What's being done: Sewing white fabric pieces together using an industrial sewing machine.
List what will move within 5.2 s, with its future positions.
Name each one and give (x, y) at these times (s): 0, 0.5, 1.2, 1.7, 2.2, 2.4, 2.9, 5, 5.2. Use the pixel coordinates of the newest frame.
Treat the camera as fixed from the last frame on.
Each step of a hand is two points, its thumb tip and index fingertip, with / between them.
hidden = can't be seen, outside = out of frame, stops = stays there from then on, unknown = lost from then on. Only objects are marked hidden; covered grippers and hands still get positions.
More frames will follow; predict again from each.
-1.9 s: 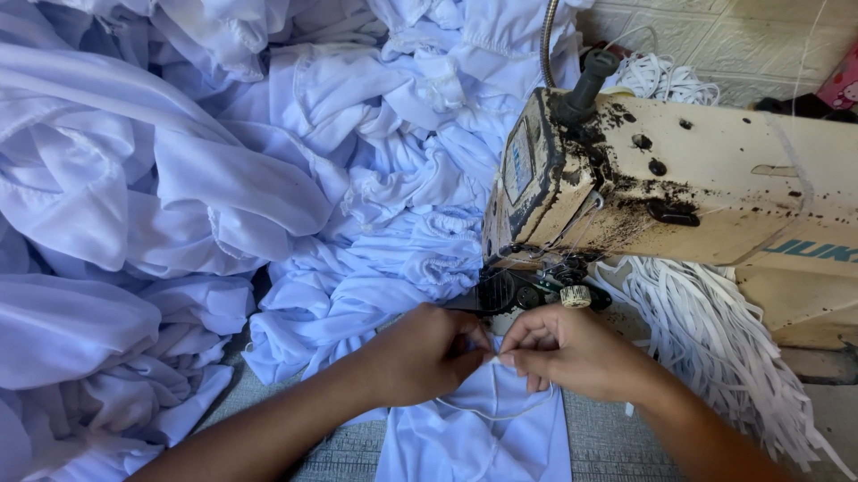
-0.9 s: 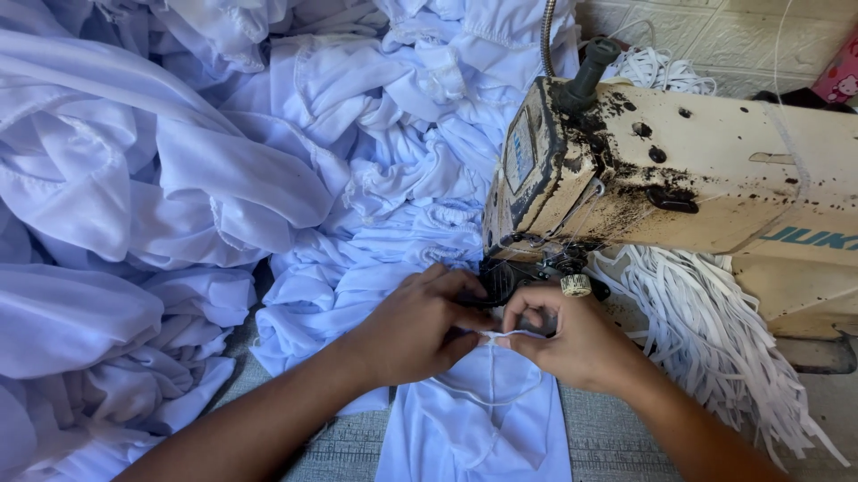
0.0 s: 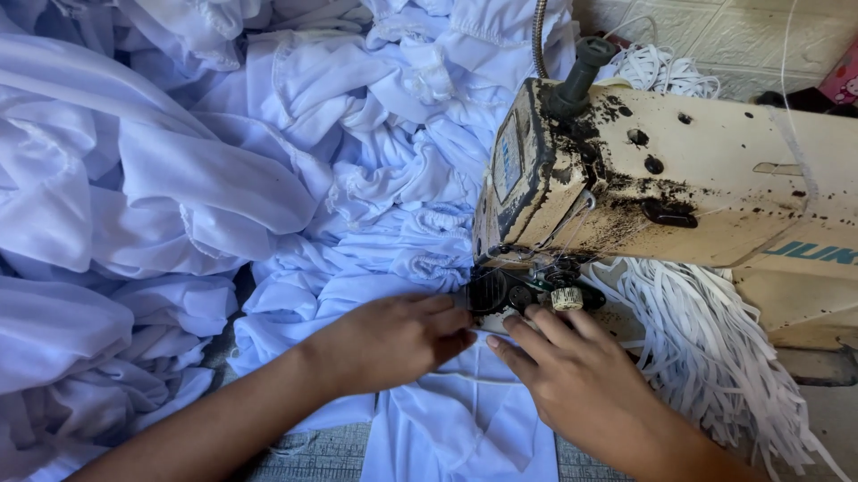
white fabric piece: (459, 415) (451, 380) (443, 384) (445, 416) (458, 406) (459, 400) (450, 399) (363, 366) (359, 386)
white elastic loop: (479, 361) (471, 319) (479, 306) (494, 302) (508, 298) hidden hidden hidden hidden
left hand: (463, 345)/(463, 338) (446, 290)/(464, 286) (452, 286)/(454, 279) (542, 379)/(491, 275) (538, 385)/(492, 280) (538, 396)/(489, 289) (542, 420)/(492, 300) (411, 343)/(481, 298) (427, 348)/(479, 297)
right hand: (538, 373)/(494, 339) (539, 328)/(499, 287) (533, 318)/(493, 280) (810, 354)/(776, 327) (803, 397)/(808, 348) (802, 394)/(802, 350) (806, 394)/(810, 351) (642, 363)/(634, 328) (567, 317)/(544, 283)

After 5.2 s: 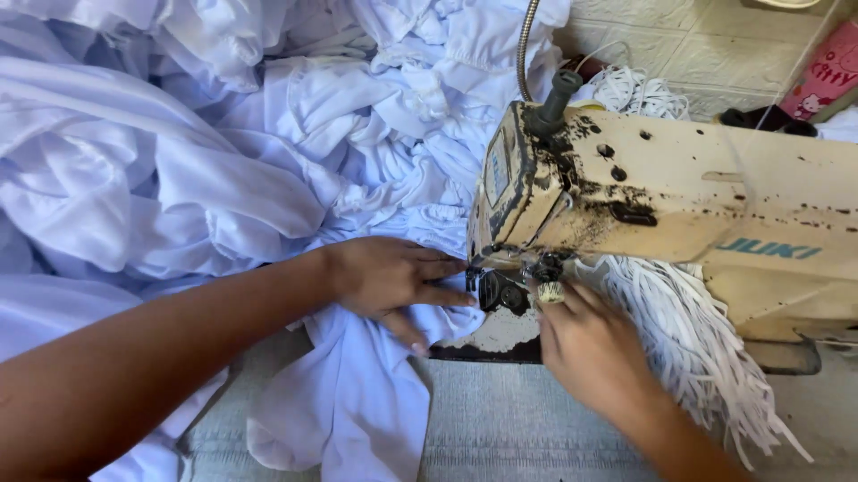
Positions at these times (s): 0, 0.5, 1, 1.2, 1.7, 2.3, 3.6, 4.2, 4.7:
white fabric piece: (359, 382) (390, 377) (396, 378) (393, 375) (402, 377) (371, 374) (388, 354) (397, 369) (391, 362)
white elastic loop: hidden (467, 281) (467, 281) (467, 281) (467, 281) (467, 281) hidden (461, 307) (451, 306)
green-handled thread snips: (564, 291) (564, 291) (564, 291) (564, 291) (564, 291) (564, 291) (551, 300) (550, 306) (541, 347)
left hand: (422, 347)/(470, 299) (479, 235)/(454, 212) (459, 232)/(456, 212) (462, 238)/(455, 216) (429, 436)/(400, 372) (275, 450)/(308, 441) (435, 290)/(441, 280) (451, 295)/(452, 287) (437, 274)/(436, 270)
right hand: (553, 318)/(531, 286) (562, 330)/(532, 298) (521, 327)/(505, 284) (511, 318)/(497, 283) (507, 337)/(498, 323) (480, 393)/(472, 380) (553, 329)/(556, 301) (576, 313)/(571, 302) (527, 353)/(532, 326)

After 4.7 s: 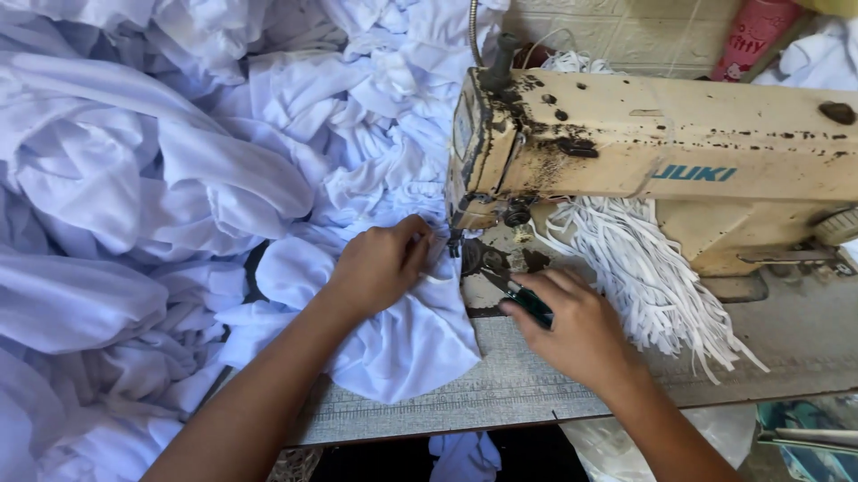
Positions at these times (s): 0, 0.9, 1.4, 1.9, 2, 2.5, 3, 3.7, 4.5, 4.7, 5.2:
white fabric piece: (389, 328) (385, 326) (381, 331) (382, 335) (382, 335) (381, 330) (372, 331) (383, 344) (376, 294) (405, 321) (378, 340)
green-handled thread snips: (526, 300) (462, 260) (462, 253) (483, 272) (484, 271) (458, 264) (511, 265) (570, 280) stops
left hand: (423, 243)/(422, 241) (415, 241)/(423, 239) (417, 242)/(424, 243) (426, 267)/(432, 260) (422, 261)/(429, 256) (415, 247)/(420, 244) (410, 289)/(413, 290) (440, 275)/(418, 261) (485, 374)/(446, 368) (499, 430)/(481, 422) (455, 455)/(451, 419)
right hand: (512, 303)/(514, 278) (461, 270)/(474, 266) (463, 265)/(473, 264) (487, 287)/(495, 280) (485, 291)/(494, 282) (461, 283)/(468, 271) (511, 282)/(516, 268) (437, 414)/(440, 355) (510, 417)/(511, 408) (536, 420)/(530, 413) (491, 422)/(484, 429)

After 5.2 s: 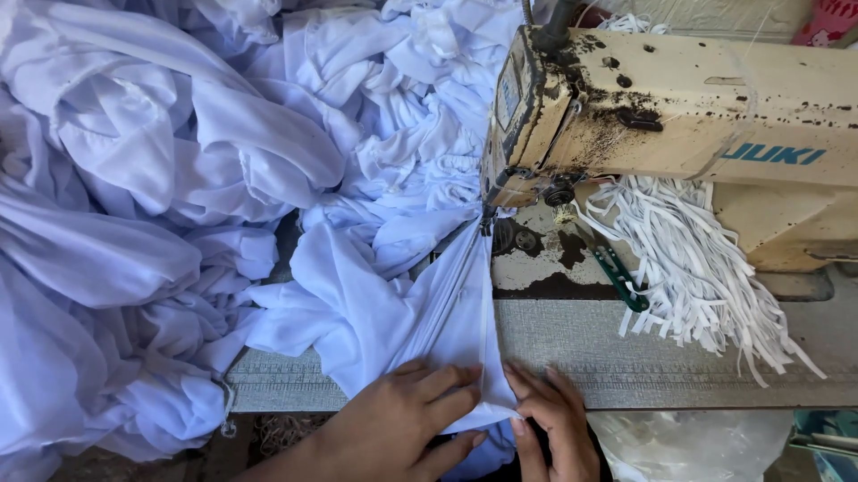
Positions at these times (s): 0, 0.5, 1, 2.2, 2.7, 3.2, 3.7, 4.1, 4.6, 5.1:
white fabric piece: (409, 321) (393, 305) (383, 265) (384, 228) (380, 235) (395, 245) (397, 320) (392, 333) (375, 278) (393, 248)
left hand: (482, 441)/(478, 404) (461, 473)/(459, 415) (475, 386)/(438, 349) (478, 301)/(476, 242) (530, 329)/(438, 296) (512, 371)/(458, 331) (489, 478)/(468, 411) outside/(475, 428) (478, 413)/(499, 348) (459, 377)/(488, 312)
right hand: (521, 411)/(512, 418) (497, 400)/(482, 386) (472, 403)/(471, 390) (493, 302)/(484, 280) (478, 302)/(487, 304) (477, 437)/(464, 421) (505, 423)/(498, 419) (509, 428)/(496, 419) (501, 425)/(481, 405) (499, 398)/(494, 375)

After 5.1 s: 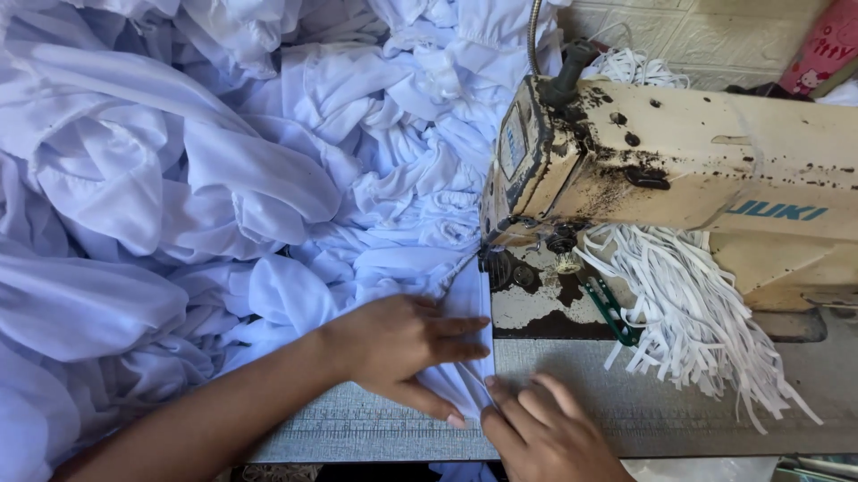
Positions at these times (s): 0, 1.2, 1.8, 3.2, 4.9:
white fabric piece: (389, 288) (416, 327) (374, 297) (387, 292) (365, 312)
left hand: (455, 425)/(484, 352) (505, 314)/(426, 317) outside/(460, 420) (438, 448)/(488, 368) unknown
right hand: (494, 440)/(489, 414) (508, 377)/(494, 368) (484, 452)/(476, 435) (483, 446)/(480, 433) unknown

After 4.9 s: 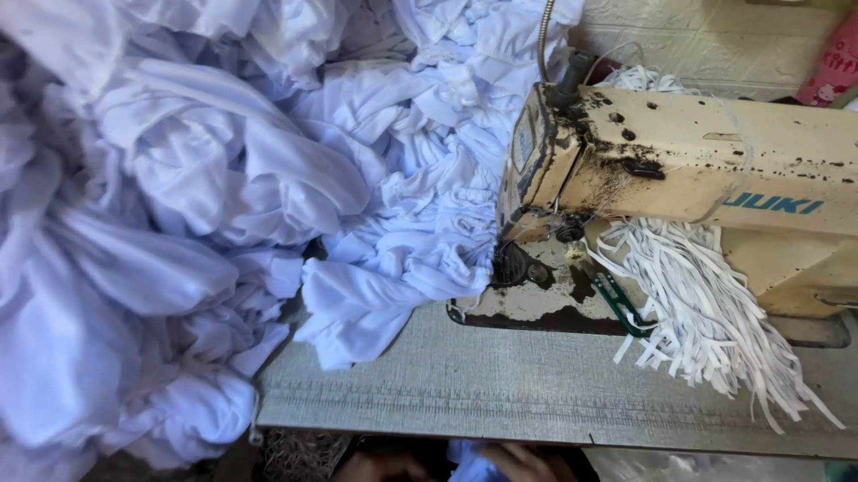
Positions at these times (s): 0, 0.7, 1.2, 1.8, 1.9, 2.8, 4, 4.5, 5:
white fabric piece: hidden (462, 463) outside outside (550, 476) (479, 397) (448, 326) (432, 332) outside

